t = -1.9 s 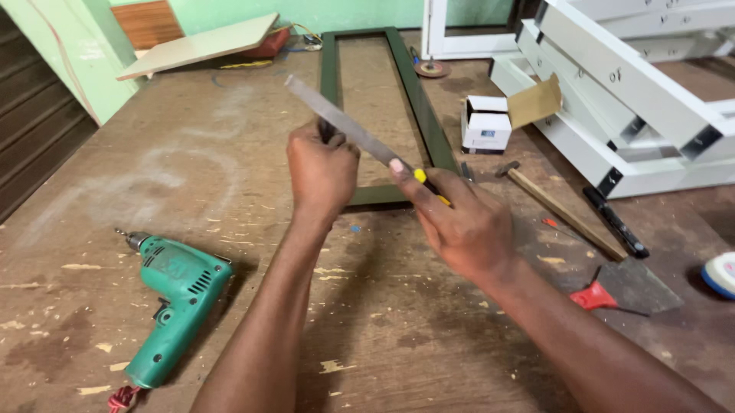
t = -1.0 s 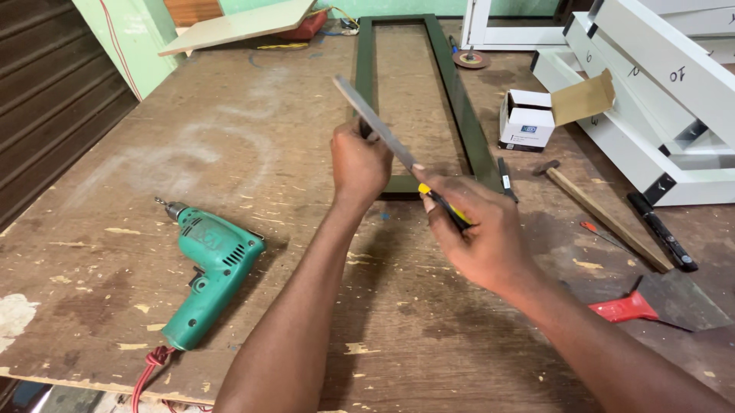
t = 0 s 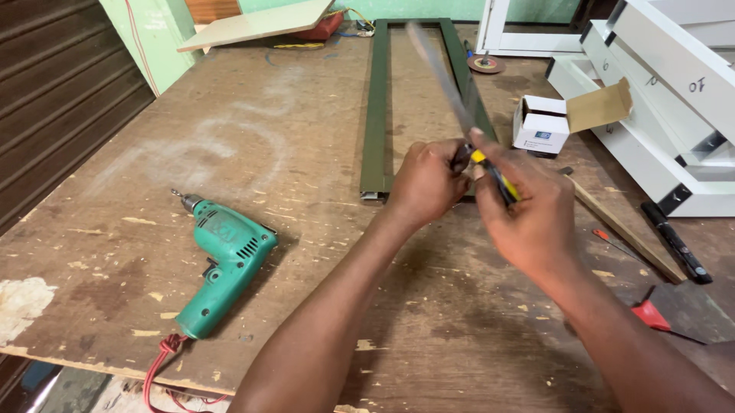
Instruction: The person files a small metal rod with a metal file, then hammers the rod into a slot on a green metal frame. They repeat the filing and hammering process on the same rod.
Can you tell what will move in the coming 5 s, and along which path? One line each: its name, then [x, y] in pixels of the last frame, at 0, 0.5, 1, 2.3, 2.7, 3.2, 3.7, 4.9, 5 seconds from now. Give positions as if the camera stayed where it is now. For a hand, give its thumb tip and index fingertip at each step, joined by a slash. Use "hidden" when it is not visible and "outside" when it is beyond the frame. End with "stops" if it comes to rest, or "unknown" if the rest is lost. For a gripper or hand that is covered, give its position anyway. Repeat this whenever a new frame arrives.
metal file with yellow and black handle: [467, 128] [490, 116] [489, 114] [448, 142] [483, 121] [475, 125] [449, 139] [464, 129] [468, 128]
small black metal rod: [459, 158] [423, 166] [436, 172] [401, 155] [439, 137] [419, 137] [403, 131] [416, 166] [410, 142]
left hand: [462, 172]/[459, 163] [426, 166]/[447, 132] [405, 149]/[453, 105] [396, 122]/[420, 102] [423, 150]/[459, 134] [410, 146]/[445, 136] [403, 142]/[420, 138] [430, 150]/[438, 149] [409, 147]/[424, 147]
right hand: [478, 179]/[472, 141] [500, 169]/[502, 125] [500, 170]/[499, 127] [465, 191]/[459, 155] [493, 174]/[489, 130] [487, 178]/[485, 132] [470, 190]/[461, 148] [478, 181]/[472, 143] [482, 178]/[477, 140]

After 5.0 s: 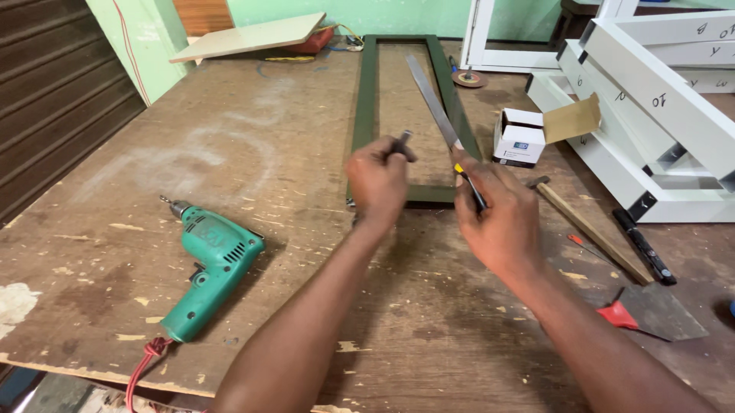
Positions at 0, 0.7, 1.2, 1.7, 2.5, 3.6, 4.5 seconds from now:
metal file with yellow and black handle: [449, 138] [452, 134] [410, 165] [416, 157] [404, 169] [461, 139] [467, 151]
small black metal rod: [395, 151] [387, 150] [369, 145] [377, 142] [394, 147] [395, 178] [402, 239]
left hand: [395, 156]/[409, 156] [396, 153]/[402, 142] [377, 146]/[377, 148] [377, 149]/[377, 152] [391, 151]/[391, 150] [416, 173]/[413, 168] [416, 186]/[421, 157]
right hand: [462, 185]/[457, 149] [469, 183]/[464, 146] [438, 209]/[427, 178] [444, 202]/[436, 172] [427, 210]/[416, 179] [470, 180]/[469, 146] [474, 184]/[480, 157]

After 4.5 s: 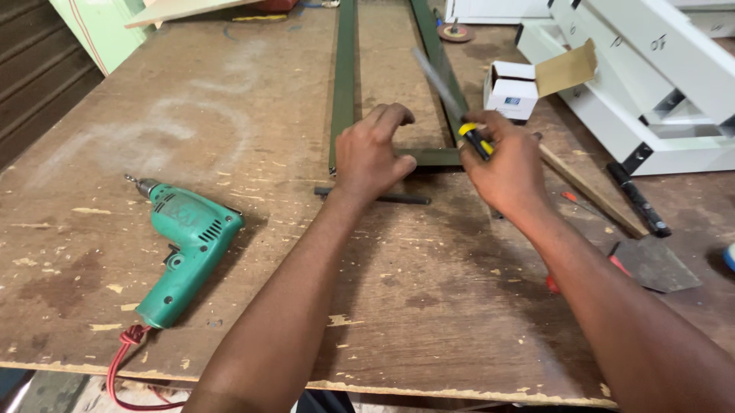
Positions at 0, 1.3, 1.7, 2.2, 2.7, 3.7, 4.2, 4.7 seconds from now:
metal file with yellow and black handle: [456, 111] [434, 170] stops
left hand: [403, 151]/[408, 120] [346, 63]/[379, 35] outside [400, 11]/[447, 13] [473, 13]/[494, 28] [376, 173]/[384, 165] [370, 187]/[378, 176] [379, 195]/[384, 188]
right hand: [464, 146]/[470, 117] [488, 37]/[497, 23] [481, 60]/outside [450, 37]/[437, 51] [509, 16]/[499, 3] [598, 157]/[605, 153] [581, 191]/[579, 180] [575, 203]/[578, 194]

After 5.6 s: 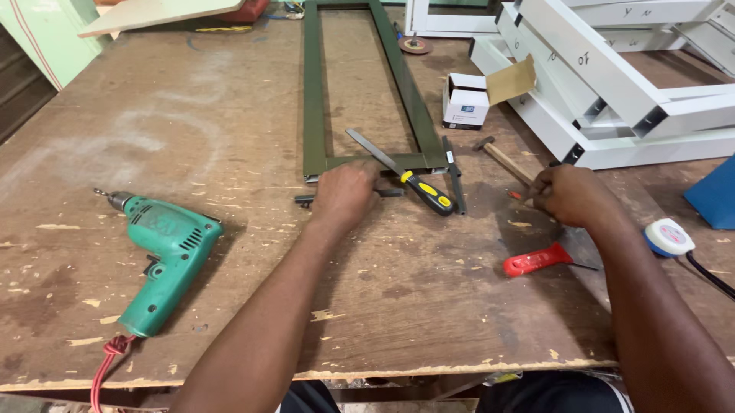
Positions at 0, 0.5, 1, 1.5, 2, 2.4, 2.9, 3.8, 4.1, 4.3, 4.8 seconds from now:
small black metal rod: [349, 196] [360, 196] [374, 214] [366, 223] [362, 223] [365, 228] [333, 200] [376, 254] stops
thin hacksaw blade with orange tip: [526, 201] [524, 205] [549, 163] [444, 213] [422, 222] [423, 221] [481, 247] [449, 267] [444, 260] stops
left hand: [364, 189]/[370, 178] [382, 197]/[387, 184] [396, 213]/[398, 206] [406, 213]/[408, 205] [406, 206]/[413, 202] [413, 211]/[413, 210] [378, 160]/[376, 154] [429, 230]/[428, 217] [429, 227]/[435, 219] stops
right hand: [535, 206]/[538, 197] [527, 205]/[533, 201] [547, 151]/[549, 145] [471, 240]/[460, 210] [446, 253]/[440, 222] [445, 249]/[437, 221] [505, 271]/[496, 238] [465, 284]/[458, 252] [459, 284]/[453, 249] stops

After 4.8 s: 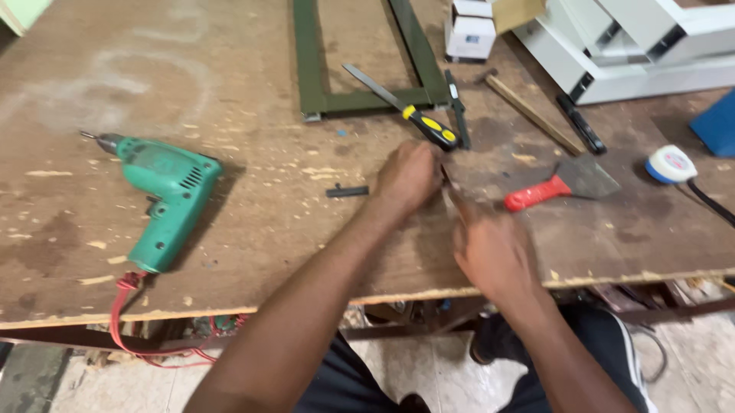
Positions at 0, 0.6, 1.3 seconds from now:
left hand: [433, 169]/[438, 163] [426, 175]/[429, 170] [424, 188]/[426, 179]
right hand: [459, 224]/[454, 191] [453, 235]/[452, 202] [456, 240]/[449, 199]

